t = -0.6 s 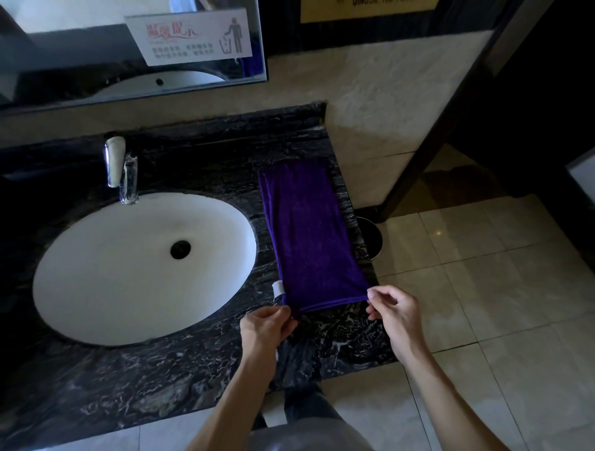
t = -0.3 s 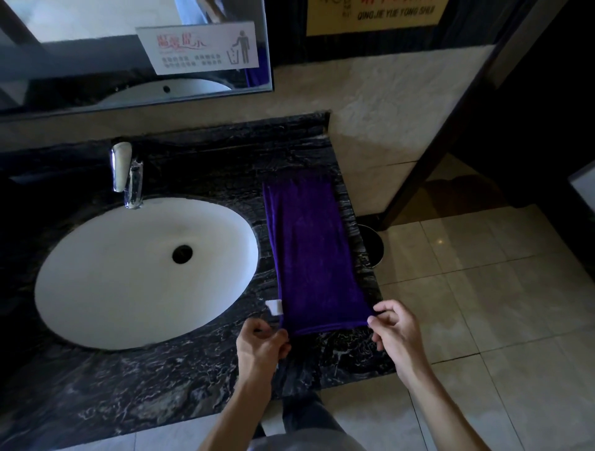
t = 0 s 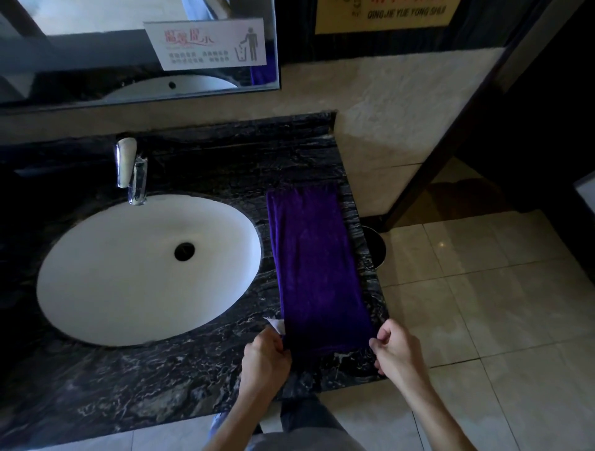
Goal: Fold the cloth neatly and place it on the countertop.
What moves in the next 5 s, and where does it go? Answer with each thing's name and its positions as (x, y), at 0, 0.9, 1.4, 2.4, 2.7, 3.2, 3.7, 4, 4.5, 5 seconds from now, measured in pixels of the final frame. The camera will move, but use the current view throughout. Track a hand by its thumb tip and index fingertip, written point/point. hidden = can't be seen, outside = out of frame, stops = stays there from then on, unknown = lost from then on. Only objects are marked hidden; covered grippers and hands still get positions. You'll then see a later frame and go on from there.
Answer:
purple cloth: (314, 269) (316, 256) (314, 257) (314, 260) (315, 259) (315, 260) (315, 260) (314, 258) (314, 262) (315, 263)
left hand: (280, 356)/(279, 354) (275, 189)/(276, 184) (271, 199)/(273, 189) (275, 201)/(268, 193) (267, 198)/(269, 193) (268, 199)/(273, 191) (268, 199)/(273, 198) (254, 199)/(265, 196) (270, 201)/(264, 193) (269, 204)/(268, 198)
right hand: (374, 341)/(380, 345) (332, 181)/(329, 177) (335, 187)/(337, 188) (334, 188)/(336, 187) (334, 185)/(336, 185) (333, 186)/(335, 185) (333, 186)/(335, 185) (334, 184)/(335, 182) (329, 190)/(328, 184) (330, 187)/(330, 184)

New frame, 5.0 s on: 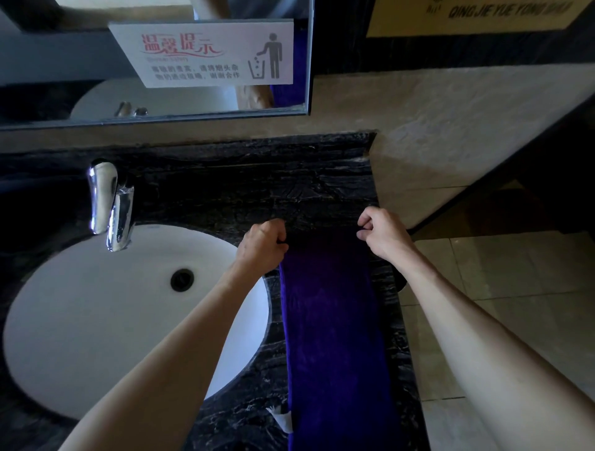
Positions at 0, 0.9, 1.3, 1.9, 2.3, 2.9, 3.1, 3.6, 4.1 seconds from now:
purple cloth: (334, 335) (335, 335) (333, 339) (342, 395) (341, 401) (336, 386) (337, 385) stops
left hand: (282, 248)/(280, 241) (278, 235)/(278, 228) (280, 237)/(278, 225) (266, 335)/(271, 326) (278, 419)/(292, 426) (280, 444)/(293, 440) (281, 445)/(291, 442) (286, 327)/(280, 309) (282, 326)/(282, 321)
right hand: (359, 230)/(359, 226) (367, 219)/(363, 221) (373, 222)/(369, 224) (404, 325)/(400, 321) (416, 418)/(406, 418) (410, 440)/(404, 448) (410, 441)/(406, 450) (368, 326)/(371, 309) (366, 320)/(378, 319)

